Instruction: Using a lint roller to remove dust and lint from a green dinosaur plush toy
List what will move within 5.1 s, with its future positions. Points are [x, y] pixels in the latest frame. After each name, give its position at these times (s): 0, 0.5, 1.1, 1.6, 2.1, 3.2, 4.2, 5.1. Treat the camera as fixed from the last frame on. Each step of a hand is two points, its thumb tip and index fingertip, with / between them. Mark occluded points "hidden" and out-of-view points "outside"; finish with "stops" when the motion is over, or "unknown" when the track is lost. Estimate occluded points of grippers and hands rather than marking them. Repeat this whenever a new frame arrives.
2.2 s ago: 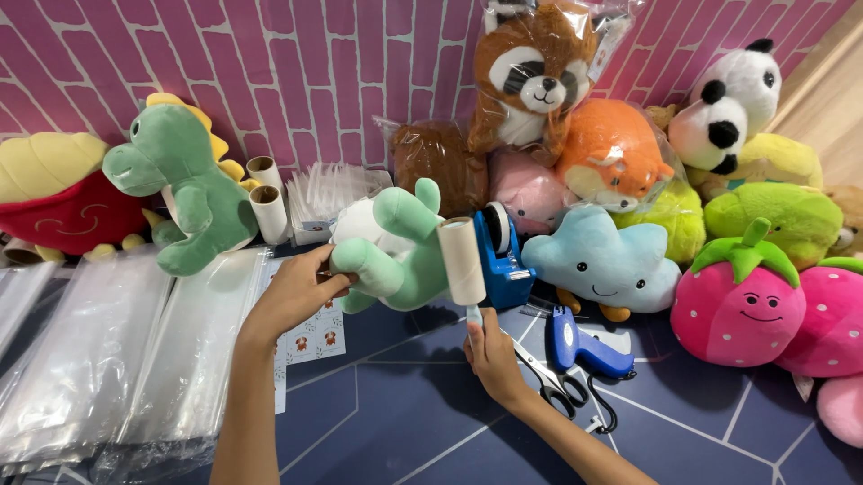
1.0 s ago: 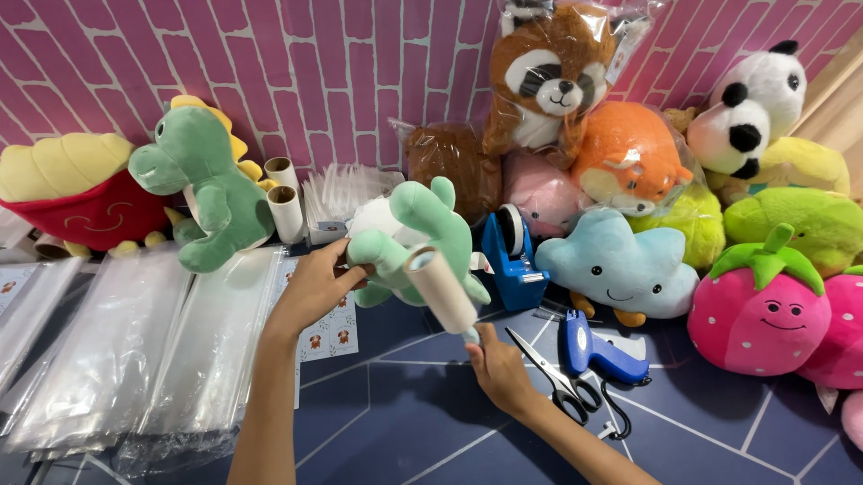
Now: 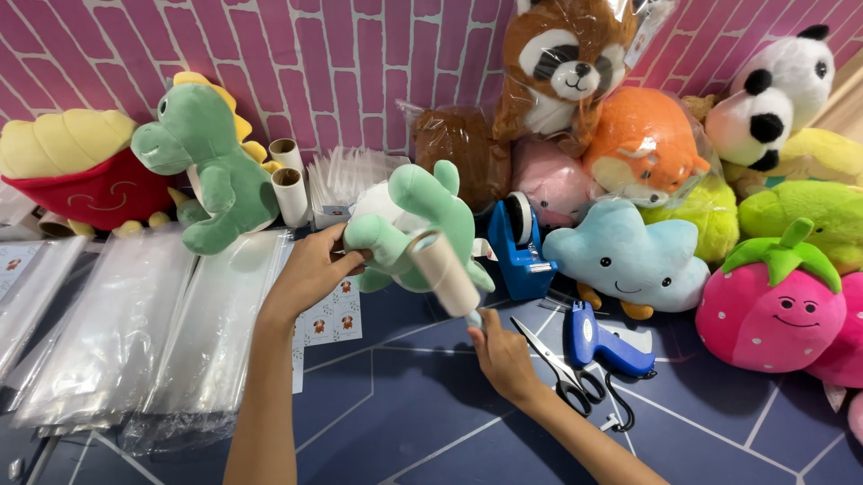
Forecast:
light green dinosaur plush: [410, 229] [416, 232] [415, 231] [413, 232] [412, 234] [407, 244] [410, 247] [417, 256]
lint roller with light blue handle: [446, 278] [458, 270] [497, 248] [498, 247] [492, 250] [471, 289] [489, 289] [498, 247]
left hand: [367, 253]/[370, 244] [381, 255]/[383, 250] [374, 259]/[377, 233] [367, 256]/[374, 231] [370, 262]/[374, 235] [361, 255]/[372, 242] [354, 265]/[357, 270] [353, 276]/[363, 249]
right hand: [472, 332]/[476, 316] [481, 326]/[481, 320] [502, 307]/[490, 308] [501, 307]/[491, 309] [499, 310]/[490, 311] [486, 344]/[487, 339] [499, 342]/[501, 337] [517, 309]/[507, 316]

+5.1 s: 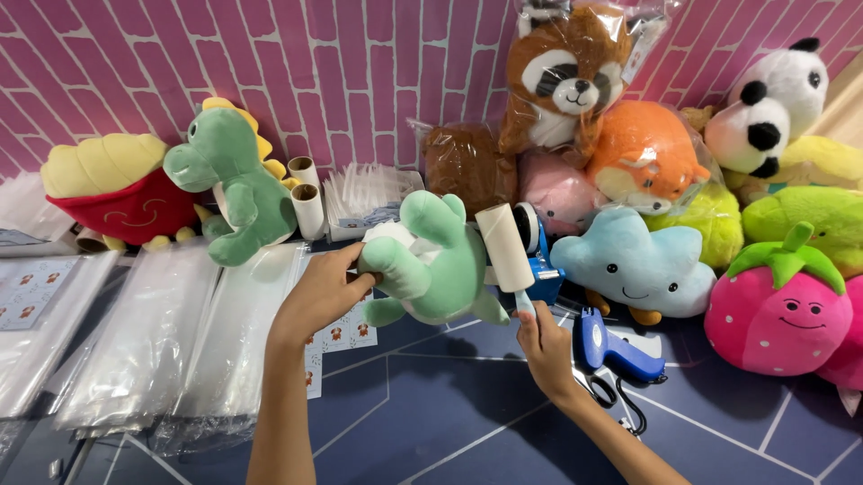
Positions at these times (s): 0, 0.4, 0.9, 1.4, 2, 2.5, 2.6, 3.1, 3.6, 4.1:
lint roller with light blue handle: [506, 252] [494, 261] [501, 258] [505, 258] [507, 264] [512, 260] [467, 295] [460, 304] [466, 295] [487, 279]
left hand: [369, 281]/[377, 256] [371, 282]/[375, 283] [368, 283]/[376, 282] [367, 276]/[386, 261] [376, 278]/[382, 248] [378, 273]/[387, 267] [376, 276]/[385, 272] [369, 277]/[387, 265] [366, 282]/[380, 256] [369, 282]/[379, 253]
right hand: [526, 312]/[516, 319] [519, 321]/[513, 321] [521, 318]/[510, 328] [524, 318]/[511, 323] [526, 323]/[519, 326] [528, 325]/[519, 323] [503, 351]/[503, 344] [499, 356]/[500, 348] [497, 344]/[497, 346] [511, 329]/[504, 336]

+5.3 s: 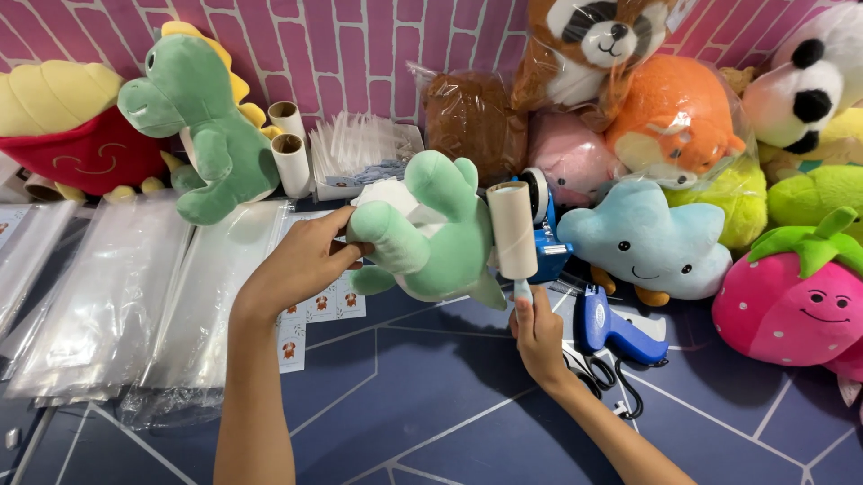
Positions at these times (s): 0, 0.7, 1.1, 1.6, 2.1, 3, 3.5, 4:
lint roller with light blue handle: [512, 236] [499, 269] [512, 242] [506, 239] [506, 239] [483, 253] [497, 240] [501, 240]
right hand: [527, 297]/[515, 303] [508, 324]/[506, 325] [519, 307]/[508, 309] [518, 303]/[506, 310] [518, 302]/[505, 310] [506, 312]/[500, 311] [517, 302]/[507, 307] [517, 303]/[508, 306]

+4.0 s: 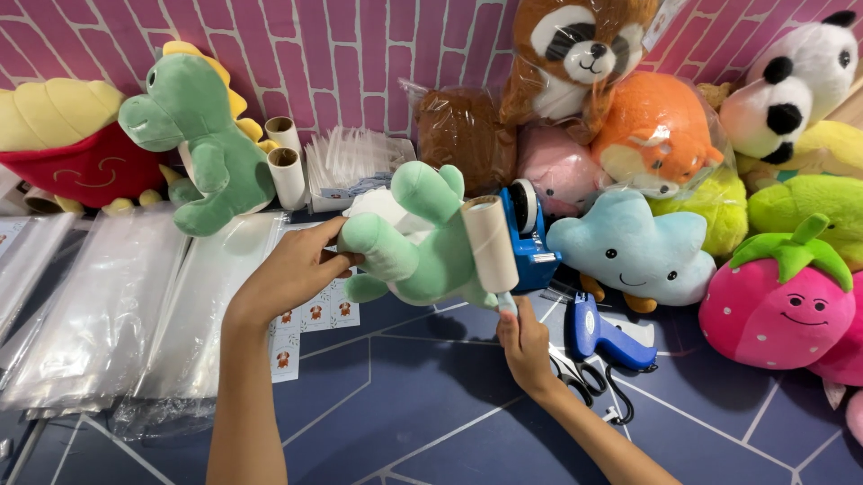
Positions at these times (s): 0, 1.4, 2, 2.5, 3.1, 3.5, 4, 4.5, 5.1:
lint roller with light blue handle: [491, 249] [482, 256] [510, 245] [478, 261] [477, 262] [439, 292] [437, 293] [457, 276] [468, 267]
left hand: [350, 264]/[366, 231] [343, 261]/[355, 228] stops
right hand: [508, 311]/[499, 314] [500, 314]/[492, 319] [515, 306]/[500, 313] [497, 319]/[489, 322] [496, 321]/[489, 320] [474, 336]/[479, 324] [473, 336]/[479, 323] [484, 327]/[487, 318] [492, 321]/[492, 315]

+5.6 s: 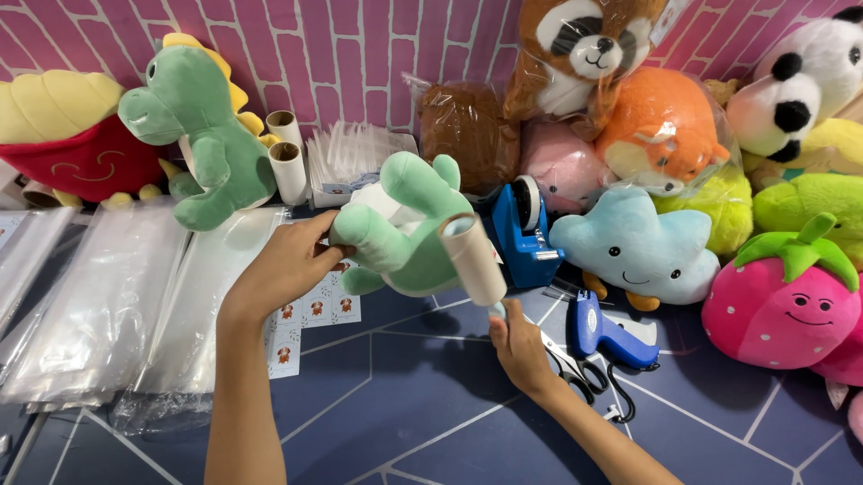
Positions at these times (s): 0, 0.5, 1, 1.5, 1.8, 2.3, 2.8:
lint roller with light blue handle: [473, 263] [464, 269] [429, 302] [456, 286] [485, 252] [435, 294] [435, 305]
left hand: [343, 257]/[356, 223] [342, 256]/[355, 223] [344, 255]/[355, 221] [345, 257]/[357, 221] [351, 259]/[364, 224] [348, 256]/[359, 253] [352, 254]/[361, 252]
right hand: [496, 318]/[494, 312] [490, 324]/[490, 315] [469, 339]/[474, 325] [483, 335]/[487, 328] [503, 309]/[495, 313] [478, 338]/[480, 322] [478, 349]/[478, 328]

